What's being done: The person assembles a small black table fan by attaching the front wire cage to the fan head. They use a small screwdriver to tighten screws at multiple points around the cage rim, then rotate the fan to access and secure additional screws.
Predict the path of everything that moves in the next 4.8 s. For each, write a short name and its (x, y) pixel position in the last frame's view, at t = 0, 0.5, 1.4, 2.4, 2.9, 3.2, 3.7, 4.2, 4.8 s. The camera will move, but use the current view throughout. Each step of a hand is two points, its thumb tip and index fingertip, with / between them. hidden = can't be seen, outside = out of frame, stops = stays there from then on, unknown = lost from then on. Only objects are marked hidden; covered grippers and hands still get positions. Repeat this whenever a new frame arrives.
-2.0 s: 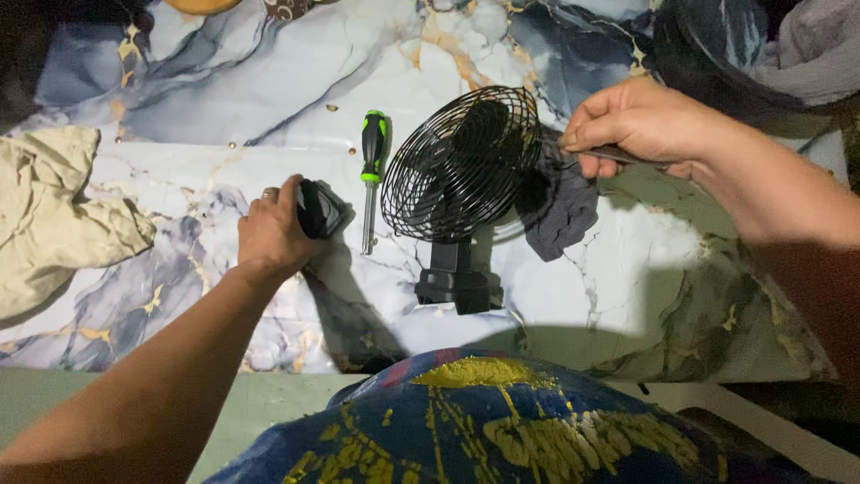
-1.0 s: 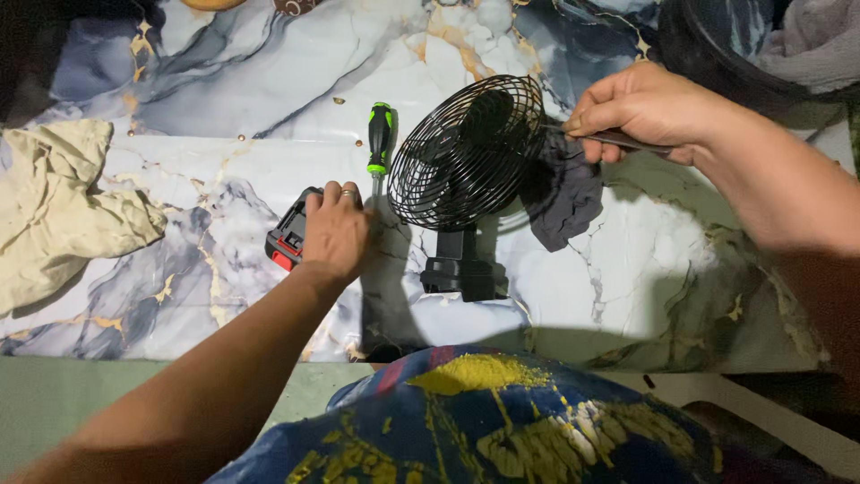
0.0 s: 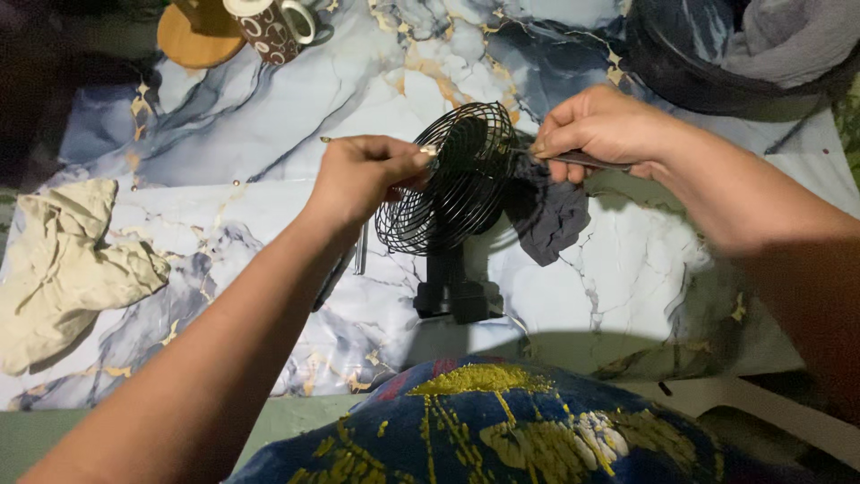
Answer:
small thin metal screwdriver: (578, 160) (577, 160) (580, 161) (603, 167) (602, 161) (598, 163) (594, 173) (607, 173) (600, 167)
tiny metal nut: (429, 151) (462, 126) hidden hidden hidden hidden hidden hidden (514, 128)
left hand: (422, 159)/(422, 164) (449, 131)/(452, 127) (386, 117)/(390, 110) (452, 30)/(447, 33) (463, 11)/(452, 15) (467, 28)/(461, 24) (469, 68)/(472, 67) (505, 124)/(505, 129) (511, 125)/(508, 132)
right hand: (539, 146)/(543, 158) (538, 149)/(540, 158) (541, 152)/(544, 161) (572, 157)/(585, 175) (573, 152)/(591, 171) (573, 156)/(593, 175) (574, 165)/(578, 178) (576, 156)/(575, 168) (566, 154)/(568, 163)

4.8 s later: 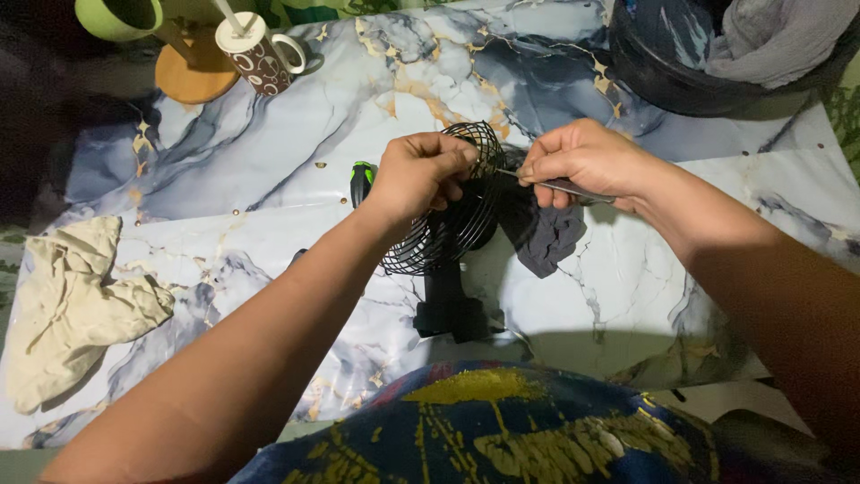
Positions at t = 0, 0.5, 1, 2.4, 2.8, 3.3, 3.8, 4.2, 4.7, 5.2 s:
left hand: (472, 154)/(471, 159) (339, 229)/(343, 235) (358, 271)/(360, 269) (368, 280)/(366, 274) (352, 268)/(353, 262) (347, 285)/(347, 287) (349, 278)/(352, 271) (357, 278)/(356, 279) (366, 280)/(370, 279) (358, 275)/(360, 271)
right hand: (525, 175)/(529, 182) (522, 172)/(525, 182) (523, 168)/(526, 178) (519, 161)/(518, 170) stops

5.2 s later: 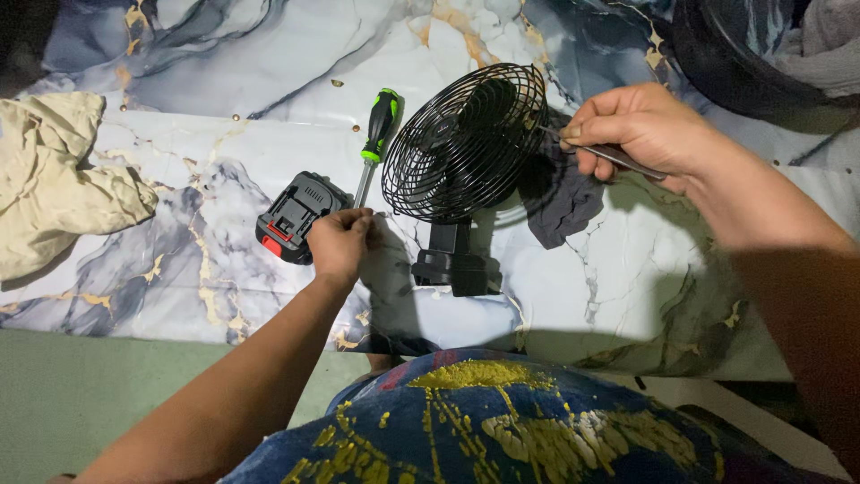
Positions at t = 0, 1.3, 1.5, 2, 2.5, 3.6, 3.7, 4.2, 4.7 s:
left hand: (365, 218)/(367, 213) (377, 232)/(372, 227) (377, 233)/(370, 228) (380, 237)/(371, 231) (378, 235)/(366, 230) (428, 106)/(430, 110) (420, 106)/(422, 109) (328, 122)/(326, 126) (365, 162)/(367, 156)

